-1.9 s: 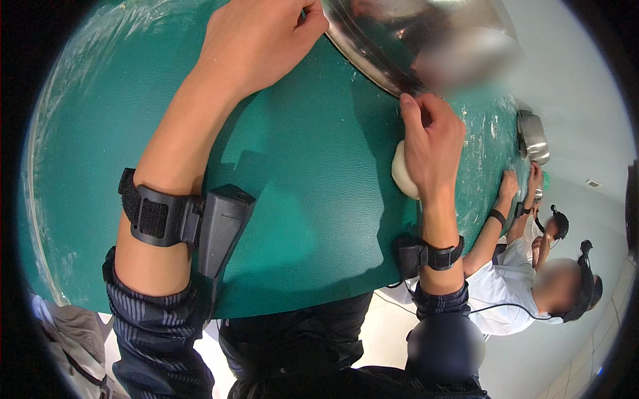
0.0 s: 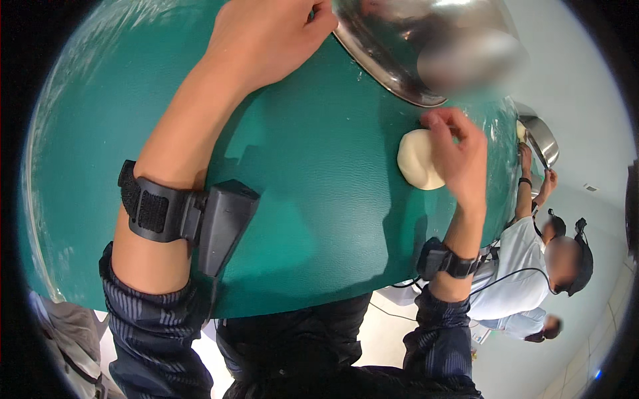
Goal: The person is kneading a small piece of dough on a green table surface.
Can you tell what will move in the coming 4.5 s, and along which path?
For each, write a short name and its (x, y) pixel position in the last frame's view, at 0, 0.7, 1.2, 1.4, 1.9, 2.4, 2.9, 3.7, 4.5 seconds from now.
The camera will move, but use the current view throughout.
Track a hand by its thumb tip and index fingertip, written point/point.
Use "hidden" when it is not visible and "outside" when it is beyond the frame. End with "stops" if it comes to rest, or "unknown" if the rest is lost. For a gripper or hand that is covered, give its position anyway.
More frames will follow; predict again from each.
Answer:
small ball of pale dough: (421, 160) (410, 199) (431, 234) (424, 251) (415, 269) (410, 249) (406, 228) (403, 197) (398, 168)
right hand: (430, 119)/(425, 119) (397, 207)/(412, 164) (438, 224)/(458, 219) (426, 255)/(449, 245) (406, 277)/(439, 269) (388, 265)/(440, 233) (379, 237)/(432, 198) (371, 192)/(419, 147) (360, 155)/(405, 111)

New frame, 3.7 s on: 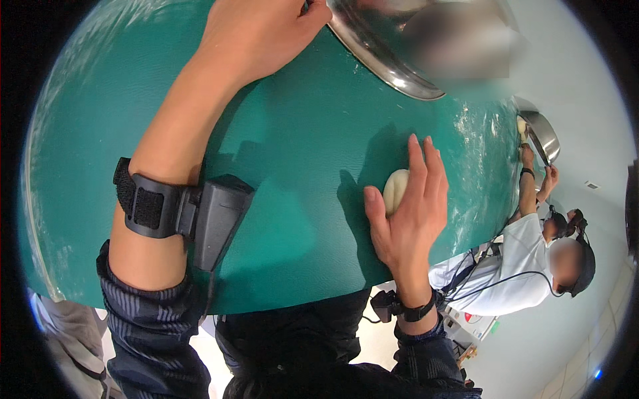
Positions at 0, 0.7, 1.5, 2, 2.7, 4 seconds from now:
small ball of pale dough: (398, 193) (392, 163) (400, 132) (391, 162) (394, 204) (421, 243)
right hand: (364, 188)/(414, 140) (352, 149)/(400, 102) (375, 105)/(396, 97) (371, 151)/(383, 135) (364, 214)/(416, 177) (457, 241)/(457, 235)

